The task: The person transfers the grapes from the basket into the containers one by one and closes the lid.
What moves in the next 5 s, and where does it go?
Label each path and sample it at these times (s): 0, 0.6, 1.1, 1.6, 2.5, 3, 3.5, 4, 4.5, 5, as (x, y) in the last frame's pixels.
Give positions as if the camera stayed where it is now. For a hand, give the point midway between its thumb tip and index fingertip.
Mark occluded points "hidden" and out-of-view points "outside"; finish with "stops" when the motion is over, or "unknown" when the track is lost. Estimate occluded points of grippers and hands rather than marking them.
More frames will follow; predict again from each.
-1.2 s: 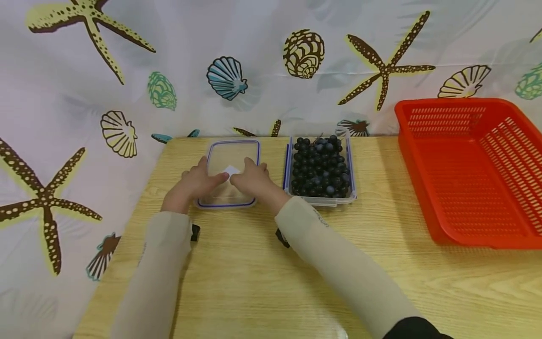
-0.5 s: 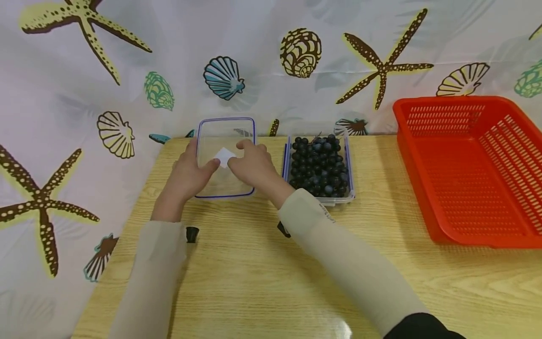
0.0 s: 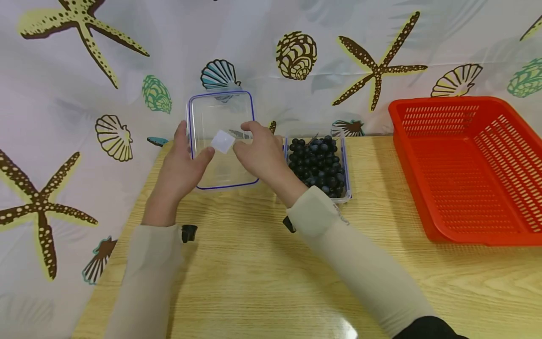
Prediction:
clear plastic lid with blue rim: (223, 140) (224, 115) (231, 106) (241, 108) (276, 126) (306, 140) (312, 158) (313, 161) stops
left hand: (191, 136) (189, 127) (188, 123) (194, 123) (234, 126) (260, 135) (273, 149) (274, 153) stops
right hand: (230, 138) (242, 119) (257, 110) (275, 111) (300, 128) (316, 132) (318, 149) (317, 153) (320, 155) (323, 156)

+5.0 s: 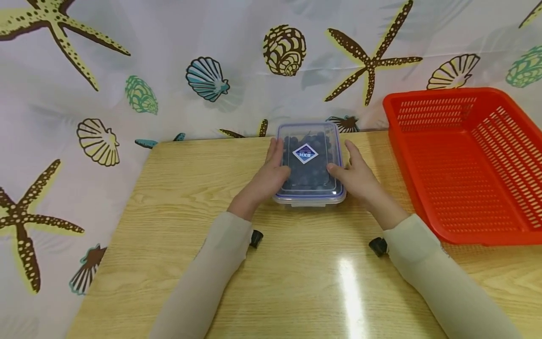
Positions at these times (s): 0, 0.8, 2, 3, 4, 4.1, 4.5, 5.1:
right hand: (316, 154) (317, 154) (319, 152) (302, 150) unknown

